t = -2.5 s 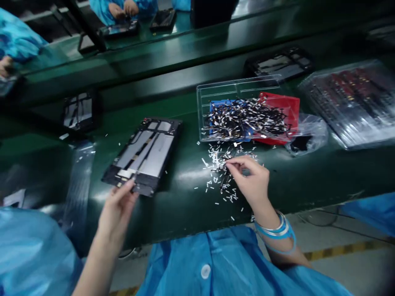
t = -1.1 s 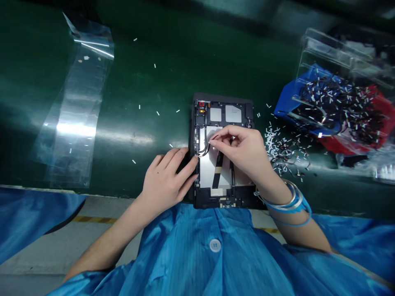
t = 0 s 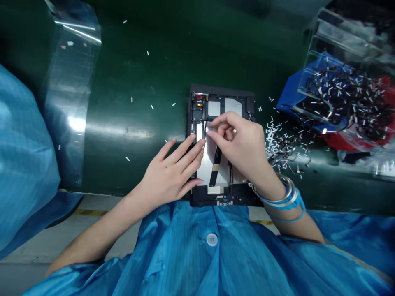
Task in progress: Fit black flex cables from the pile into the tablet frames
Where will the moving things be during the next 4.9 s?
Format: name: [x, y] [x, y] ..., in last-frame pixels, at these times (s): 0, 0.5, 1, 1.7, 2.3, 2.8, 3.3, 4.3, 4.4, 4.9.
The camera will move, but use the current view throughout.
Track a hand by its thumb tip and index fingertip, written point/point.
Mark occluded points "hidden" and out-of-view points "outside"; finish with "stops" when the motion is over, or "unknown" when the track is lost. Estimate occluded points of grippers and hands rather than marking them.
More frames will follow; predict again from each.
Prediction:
open tablet frame: [222, 148] [222, 148] [222, 150] [266, 93] outside stops
left hand: [205, 179]/[206, 153] [204, 179]/[209, 154] [195, 192]/[197, 164] unknown
right hand: [212, 133]/[209, 131] [214, 136]/[202, 126] [244, 169]/[243, 161] [317, 182]/[309, 180] [318, 173]/[311, 173] [310, 166]/[299, 164] [320, 167]/[306, 164] [333, 183]/[327, 184] [338, 186]/[330, 181] [329, 184]/[322, 183]

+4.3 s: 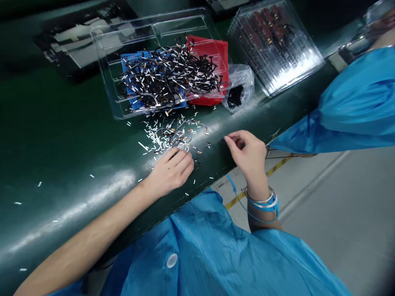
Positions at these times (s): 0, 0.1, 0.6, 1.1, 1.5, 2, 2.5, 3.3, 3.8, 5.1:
open tablet frame: [85, 39] [85, 39] [85, 39] [85, 39] [85, 39] [85, 39] [85, 39] [85, 39] [85, 39] [10, 50]
black flex cable: hidden hidden hidden [198, 153] [197, 153] [195, 159] [186, 158] [171, 142] [174, 149] [173, 130]
left hand: [192, 162]/[191, 163] [192, 165]/[195, 163] [195, 176]/[202, 165] [197, 177]/[201, 166] [197, 178]/[201, 165] [179, 161]/[190, 153] [182, 161]/[184, 161] [164, 152]/[170, 135] [167, 162]/[177, 133] outside
right hand: [227, 138]/[226, 140] [229, 138]/[224, 137] [227, 140]/[224, 142] [203, 152]/[200, 155] [202, 157]/[197, 156] [200, 159]/[198, 159] [191, 160]/[193, 166] [183, 144]/[172, 139] [182, 148]/[176, 149] [180, 127]/[172, 125]

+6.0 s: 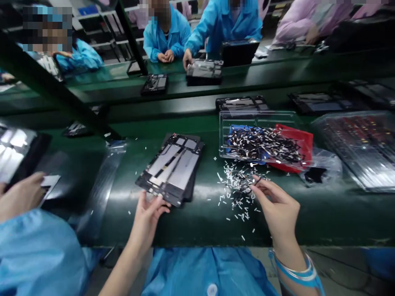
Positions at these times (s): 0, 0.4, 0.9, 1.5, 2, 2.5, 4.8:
open tablet frame: [173, 167] [199, 195] stops
black flex cable: [248, 187] [179, 194] [176, 190] [180, 188] [181, 187] [181, 183] hidden
left hand: [165, 198]/[154, 187] [179, 257]/[188, 264] [166, 214]/[171, 198] [171, 210]/[173, 199] [178, 213]/[180, 193] [178, 214]/[182, 194] unknown
right hand: [251, 186]/[251, 180] [177, 188]/[178, 183] [176, 185]/[176, 180] [181, 180]/[183, 181] [179, 179]/[182, 180] [185, 177]/[185, 175] [220, 191]/[211, 190]

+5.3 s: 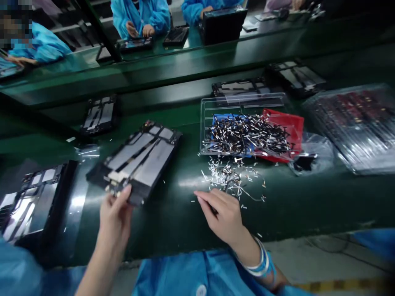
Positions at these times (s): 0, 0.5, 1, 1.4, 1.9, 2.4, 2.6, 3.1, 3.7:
open tablet frame: [139, 160] [167, 203] [172, 203] stops
black flex cable: hidden hidden hidden [251, 195] [257, 188] [239, 189] [240, 183] [234, 197] [231, 197]
left hand: [134, 180]/[128, 183] [172, 270]/[183, 251] [196, 252]/[209, 237] [241, 186]/[248, 180] [234, 203]/[247, 201] [232, 190]/[234, 194] [232, 190]/[235, 200] [227, 204]/[238, 207] [211, 205]/[229, 200]
right hand: [201, 196]/[193, 194] [272, 196]/[268, 194] [267, 203]/[263, 204] [264, 189]/[261, 191] [272, 200]/[269, 201] [245, 193]/[242, 195] [247, 191]/[241, 190] [241, 198]/[234, 196] [239, 197]/[233, 198]

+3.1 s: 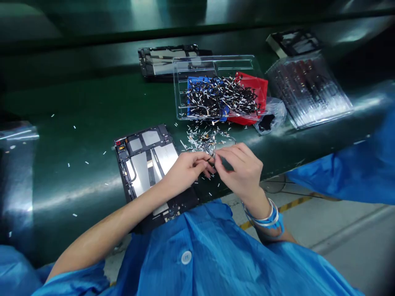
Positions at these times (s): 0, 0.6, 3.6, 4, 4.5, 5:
open tablet frame: [173, 62] [173, 62] hidden [131, 202] [122, 200] [122, 195]
black flex cable: [214, 156] [211, 157] [208, 151] [141, 182] [126, 191] [126, 190]
left hand: [207, 164]/[217, 164] [193, 169]/[209, 161] unknown
right hand: [220, 155]/[214, 155] [218, 155]/[212, 157] [210, 145]/[213, 142] [131, 182]/[134, 172] [118, 189]/[118, 184] [119, 182]/[119, 184]

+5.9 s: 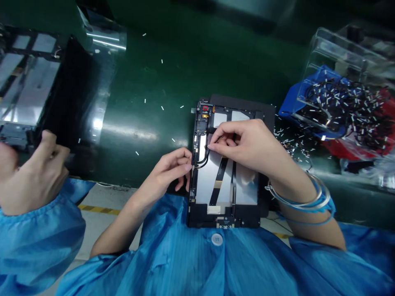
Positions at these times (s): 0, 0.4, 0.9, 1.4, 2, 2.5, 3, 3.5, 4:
open tablet frame: [227, 164] [226, 164] [226, 163] [226, 163] [230, 165] [233, 168] [236, 172] hidden hidden
left hand: [197, 165]/[195, 166] [198, 167]/[192, 166] [203, 164]/[193, 166] [210, 167]/[194, 165] [211, 169]/[193, 166] [208, 166]/[193, 166] [197, 193]/[196, 176] unknown
right hand: [210, 145]/[213, 148] [209, 144]/[213, 148] [211, 144]/[213, 147] [213, 143]/[212, 146] [208, 143]/[210, 143] [221, 156]/[209, 142] [269, 183]/[265, 167] [305, 194]/[296, 174] [289, 188]/[279, 193]

